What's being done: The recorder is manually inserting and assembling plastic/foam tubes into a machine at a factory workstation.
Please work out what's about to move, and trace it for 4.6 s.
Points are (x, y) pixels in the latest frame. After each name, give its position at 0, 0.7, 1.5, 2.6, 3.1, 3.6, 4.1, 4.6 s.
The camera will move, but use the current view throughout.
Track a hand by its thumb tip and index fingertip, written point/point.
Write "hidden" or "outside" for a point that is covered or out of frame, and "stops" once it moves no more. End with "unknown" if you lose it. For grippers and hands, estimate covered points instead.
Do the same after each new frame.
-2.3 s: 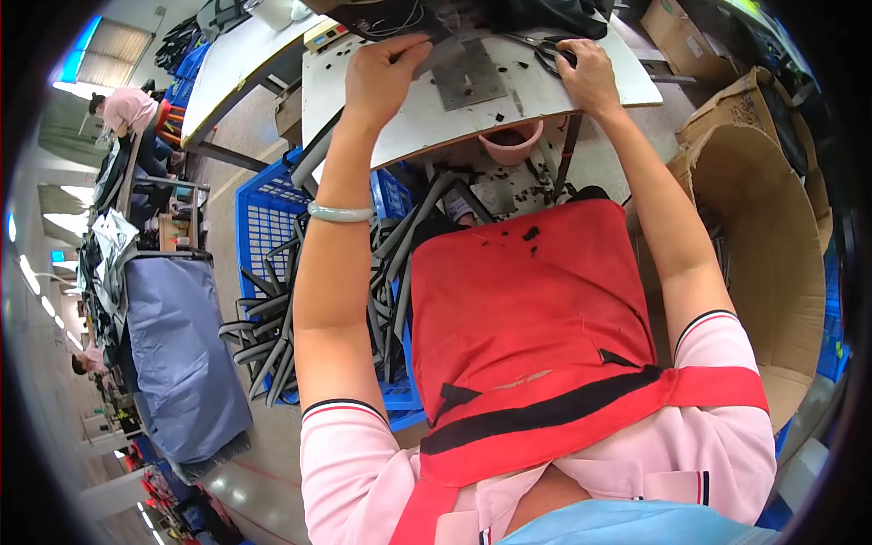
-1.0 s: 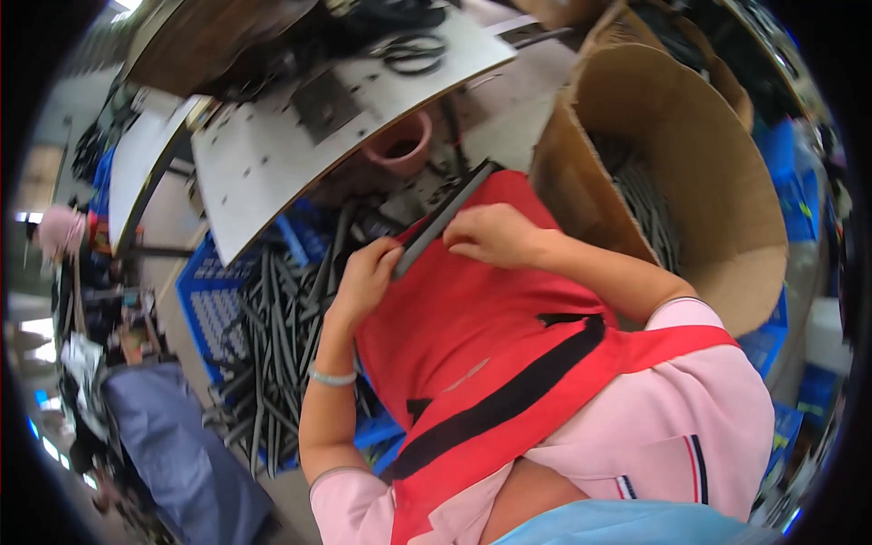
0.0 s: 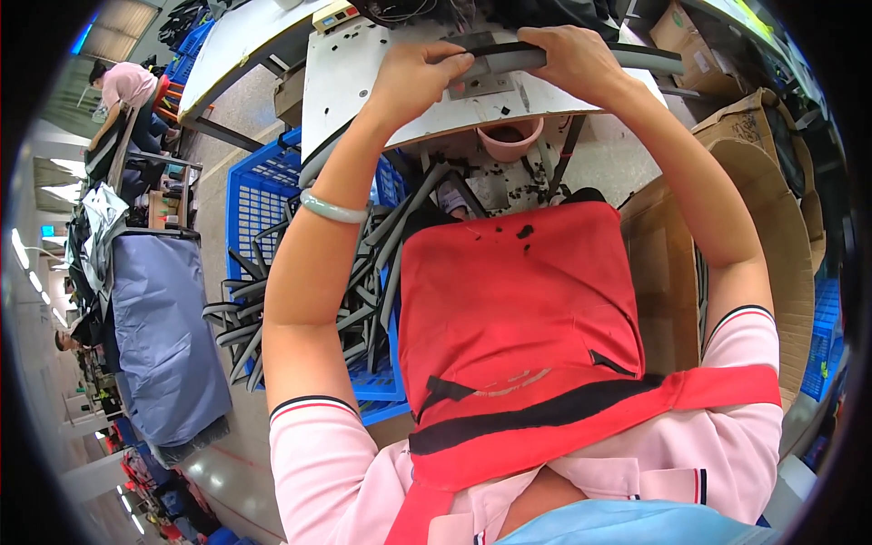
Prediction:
long chain of grey foam tubes: (402, 90) (412, 70) (547, 137) (442, 54) (448, 48) (426, 54) (393, 52) (468, 150)
bundle of grey foam tubes: hidden hidden (577, 160) (602, 44) (603, 41) (593, 33) (611, 28) (528, 158)
left hand: (470, 60)/(465, 60) (464, 44)/(461, 43) (509, 118)/(509, 122) (464, 52)/(453, 49) (454, 38)/(452, 39) (451, 35)/(450, 36) (403, 38)/(404, 40) (509, 112)/(502, 116)
right hand: (532, 69)/(522, 37) (516, 45)/(516, 29) (489, 191)/(478, 177) (537, 58)/(536, 28) (536, 52)/(534, 17) (532, 40)/(534, 13) (566, 35)/(569, 5) (462, 199)/(459, 192)

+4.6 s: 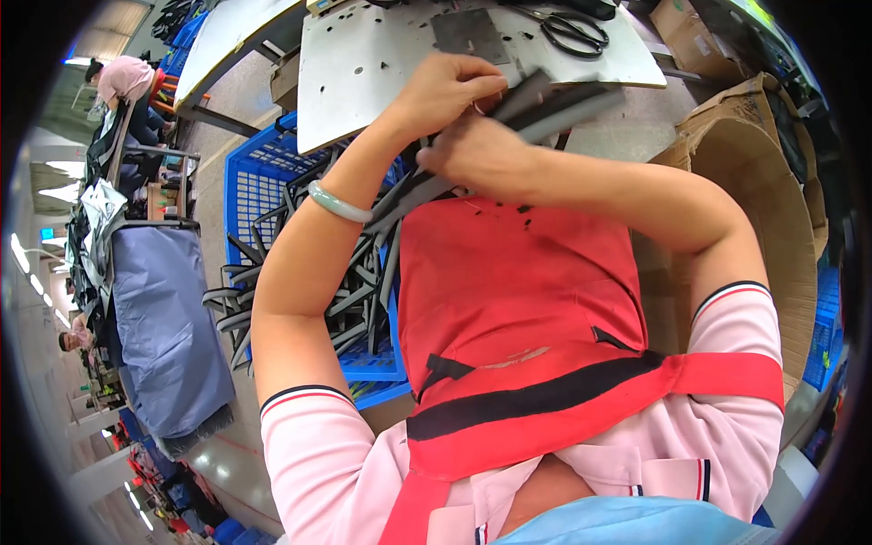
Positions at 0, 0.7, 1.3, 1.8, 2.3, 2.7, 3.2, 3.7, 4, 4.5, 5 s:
long chain of grey foam tubes: (463, 123) (444, 159) (462, 35) (459, 17) (494, 120) (478, 142) (459, 41) (457, 20) (446, 13) (431, 130) (439, 119)
bundle of grey foam tubes: (525, 129) (585, 91) (622, 35) (623, 18) (528, 143) (596, 78) (610, 37) (611, 18) (612, 16) (533, 137) (603, 66)
left hand: (503, 83)/(496, 88) (450, 130)/(460, 154) (461, 28)/(452, 24) (449, 9)/(453, 8) (531, 71)/(522, 77) (474, 149)/(474, 160) (440, 34)/(437, 32) (435, 18)/(434, 19) (429, 7)/(430, 9) (475, 61)/(472, 61) (451, 95)/(463, 128)
right hand: (458, 172)/(454, 165) (568, 132)/(552, 63) (578, 43)/(577, 4) (568, 23)/(567, 1) (461, 185)/(453, 179) (593, 106)/(578, 68) (567, 42)/(569, 2) (586, 46)/outside (551, 19)/outside (510, 136)/(491, 112) (593, 97)/(587, 69)

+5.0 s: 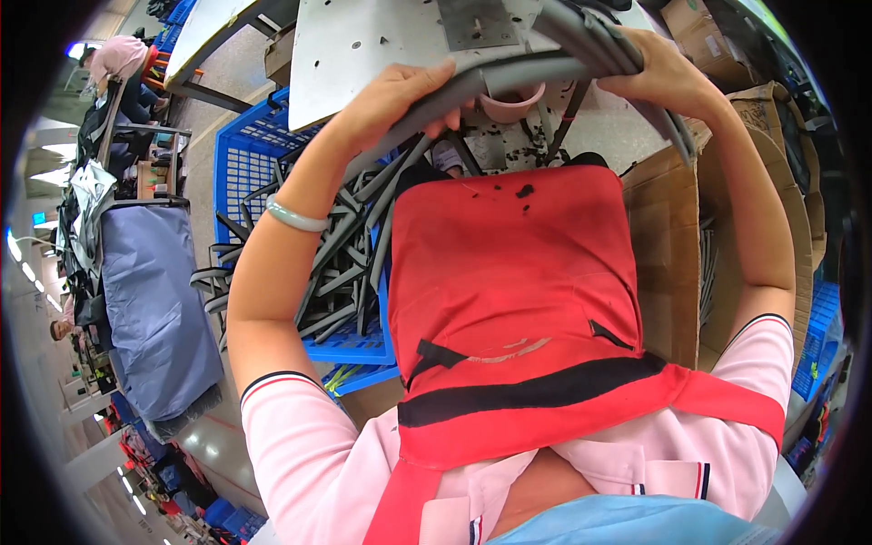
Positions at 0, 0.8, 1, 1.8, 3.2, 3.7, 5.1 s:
long chain of grey foam tubes: (443, 98) outside outside (372, 41) (336, 118) (346, 112) (358, 290)
bundle of grey foam tubes: (620, 57) (634, 27) (641, 33) hidden hidden hidden hidden
left hand: (457, 74)/(468, 110) outside outside (389, 26)/(381, 32) (408, 51)/(402, 55) (396, 35)/(391, 40) outside
right hand: (607, 87)/(602, 59) (598, 15)/(598, 0) (608, 9)/outside unknown

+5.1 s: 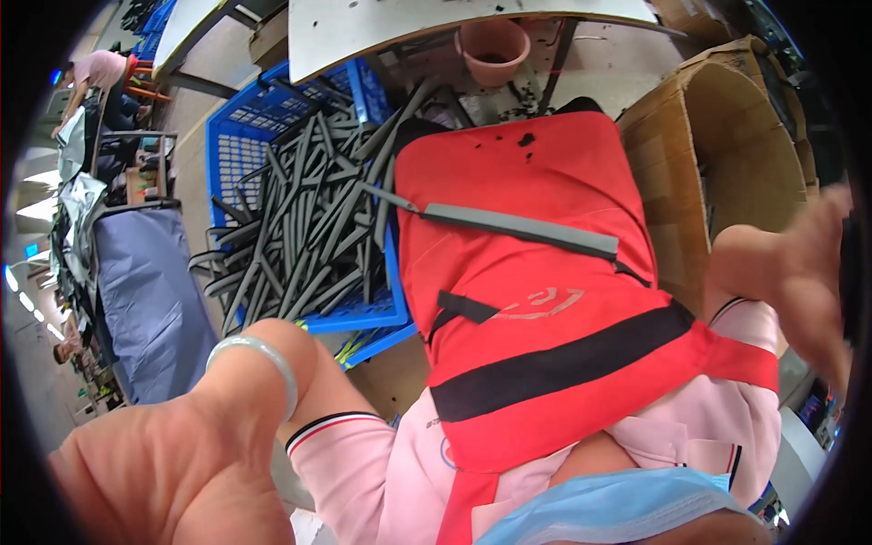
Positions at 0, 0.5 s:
left hand: outside/(90, 472) outside

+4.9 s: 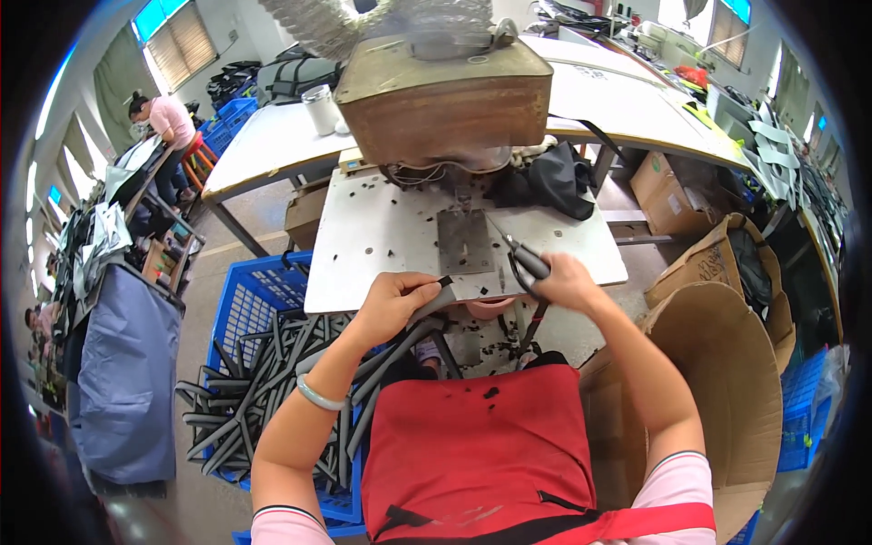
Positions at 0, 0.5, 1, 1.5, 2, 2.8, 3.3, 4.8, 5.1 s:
black-handled scissors: (520, 262) (487, 360) (490, 359) (503, 341) (555, 235) (532, 253) stops
long chain of grey foam tubes: (416, 308) (421, 310) (417, 312) (430, 313) (346, 279) (458, 372) (454, 277) (402, 360) (443, 325)
bundle of grey foam tubes: (559, 281) (516, 371) (518, 372) (531, 348) (593, 288) (548, 348) (564, 270) (542, 302) (564, 290)
left hand: (435, 288)/(437, 287) (432, 290)/(434, 285) (425, 294)/(427, 288) (444, 294)/(446, 291) (450, 219)/(448, 215) (451, 381)/(448, 385) (448, 273)/(447, 268) (444, 312)/(450, 314) (460, 332)/(452, 297)
right hand: (538, 286)/(540, 274) (481, 394)/(493, 352) (485, 396)/(497, 351) (488, 354)/(506, 343) (550, 270)/(553, 252) (501, 353)/(514, 335) (511, 294)/(532, 254) (505, 317)/(499, 302) (525, 312)/(526, 286)

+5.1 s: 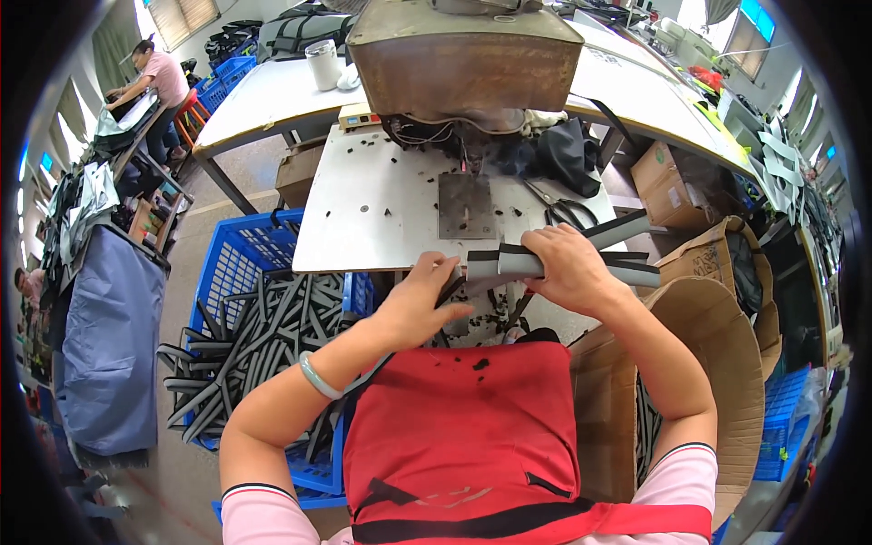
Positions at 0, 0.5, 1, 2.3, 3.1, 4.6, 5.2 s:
long chain of grey foam tubes: (447, 289) (456, 229) (462, 205) (448, 307) (462, 205) (382, 327) (454, 227)
bundle of grey foam tubes: (572, 266) (561, 227) (562, 204) (564, 273) (580, 213) (606, 275) (602, 230)
left hand: (460, 299)/(453, 262) (449, 222)/(446, 228) (454, 197)/(451, 202) (450, 313)/(454, 314) (452, 198)/(451, 203) (494, 330)/(474, 349) (463, 222)/(458, 222)
right hand: (529, 284)/(533, 257) (532, 243)/(546, 214) (530, 220)/(545, 191) (537, 291)/(544, 261) (552, 224)/(563, 181) (588, 306)/(582, 266) (584, 233)/(587, 216)

